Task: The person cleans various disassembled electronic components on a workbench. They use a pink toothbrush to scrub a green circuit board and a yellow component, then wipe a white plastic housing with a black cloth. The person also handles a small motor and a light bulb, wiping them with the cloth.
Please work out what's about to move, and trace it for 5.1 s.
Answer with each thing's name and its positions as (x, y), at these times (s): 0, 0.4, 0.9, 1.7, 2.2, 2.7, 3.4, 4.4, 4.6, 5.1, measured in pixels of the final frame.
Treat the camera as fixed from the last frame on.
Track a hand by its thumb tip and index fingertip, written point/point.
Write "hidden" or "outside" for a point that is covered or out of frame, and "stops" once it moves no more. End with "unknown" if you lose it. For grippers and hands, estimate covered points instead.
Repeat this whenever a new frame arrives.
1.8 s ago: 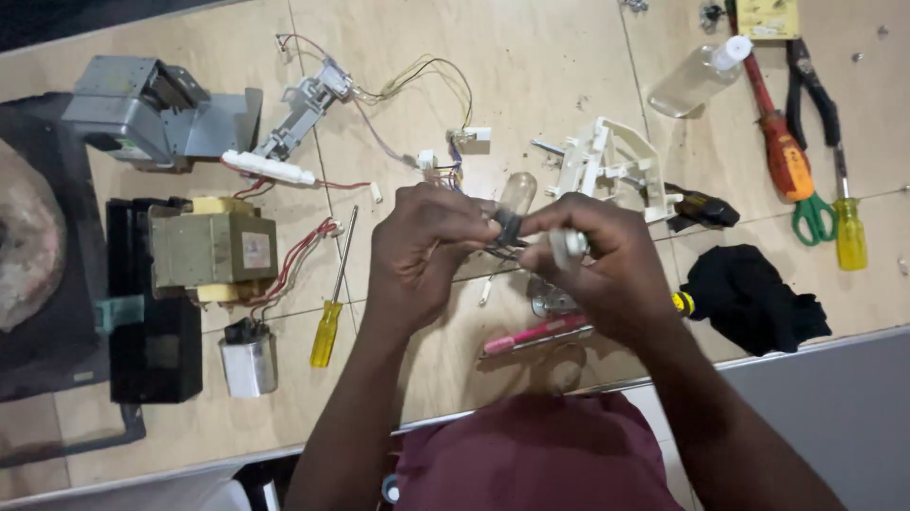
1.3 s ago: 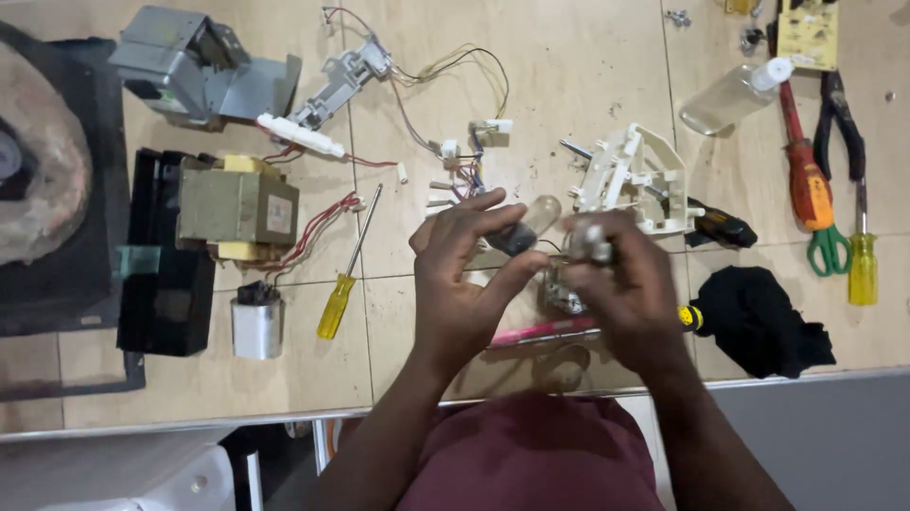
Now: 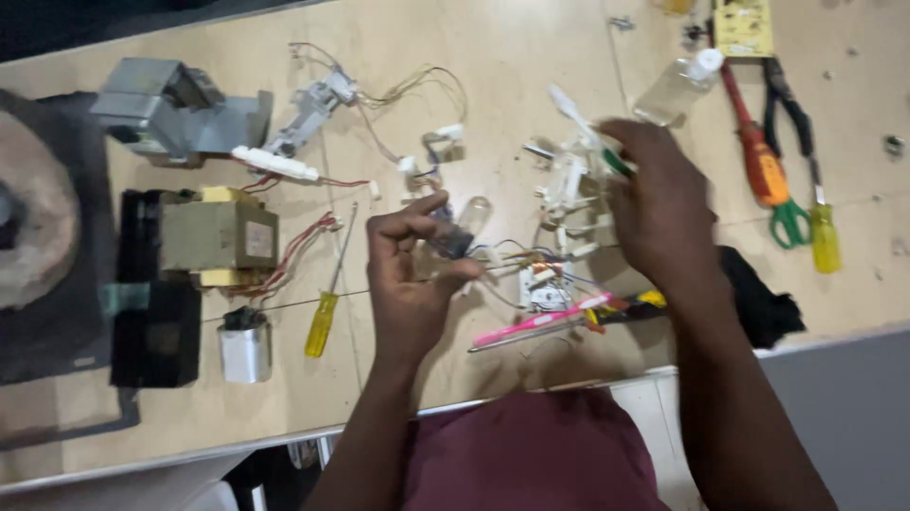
small light bulb with black socket: (464, 227) (447, 230) (455, 215) (461, 247) (472, 236) (482, 233) (453, 253) (457, 230) (458, 225) hidden
green and white toothbrush: (590, 132) (527, 51) (518, 103) (532, 90) stops
black cloth: (756, 301) (756, 301) (756, 301) (756, 301) (777, 295) (647, 215) (619, 295) (569, 241) (569, 209) (533, 239)
left hand: (482, 268)/(425, 225) (462, 259)/(421, 238) (474, 252)/(431, 210) (469, 272)/(445, 231) (468, 256)/(450, 219) (478, 261)/(455, 219) (469, 264)/(454, 226) (431, 250)/(425, 220) (434, 249)/(429, 222) (465, 268)/(451, 235)
right hand: (619, 189)/(601, 130) (548, 89)/(536, 72) (521, 92)/(530, 54) (550, 266)/(551, 210) (875, 306)/(885, 291) (714, 213)/(752, 150) (485, 261)/(483, 245) (479, 291)/(469, 254) (594, 178)/(595, 163) (486, 262)/(495, 247)

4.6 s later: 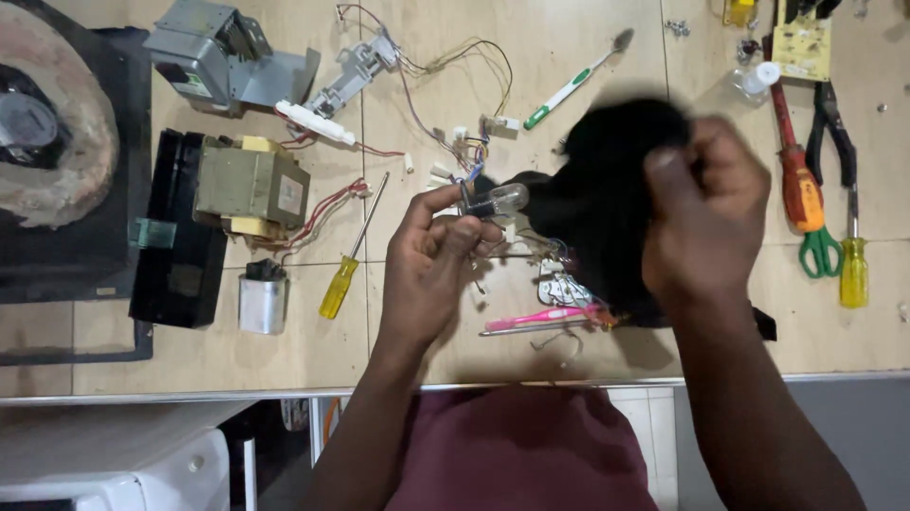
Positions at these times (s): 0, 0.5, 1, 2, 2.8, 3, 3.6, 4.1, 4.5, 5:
small light bulb with black socket: (496, 200) hidden hidden (511, 233) (508, 233) (525, 234) (535, 236) (531, 238) hidden hidden
black cloth: (611, 199) (570, 224) (585, 225) (591, 224) (595, 230) (582, 236) (591, 238) (580, 241) (578, 249) (578, 249)
left hand: (471, 220)/(466, 195) (500, 243)/(488, 210) (520, 252)/(509, 203) (507, 250)/(493, 209) (512, 247)/(500, 219) (521, 245)/(512, 215) (534, 252)/(511, 214) (538, 254)/(515, 214) (540, 265)/(522, 216) (536, 265)/(524, 219)
right hand: (642, 170)/(646, 154) (518, 242)/(530, 228) (539, 234)/(522, 223) (547, 236)/(524, 205) (554, 219)/(529, 212) (555, 204)/(543, 223) (571, 212)/(547, 223) (566, 218)/(550, 213) (557, 219)/(541, 229) (542, 228)/(534, 250)

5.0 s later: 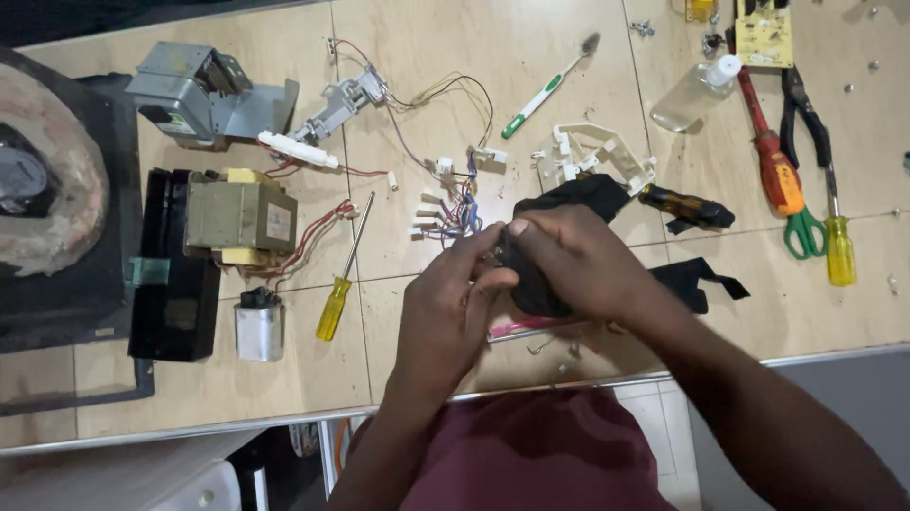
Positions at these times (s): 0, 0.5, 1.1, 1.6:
black cloth: (555, 248) (575, 220) (565, 243) (565, 241)
left hand: (512, 267)/(498, 223) (496, 260)/(501, 241) (488, 260)/(478, 232) (501, 263)/(488, 244)
right hand: (519, 230)/(514, 252) (509, 248)/(509, 232) (579, 206)/(568, 193) (546, 217)/(510, 241)

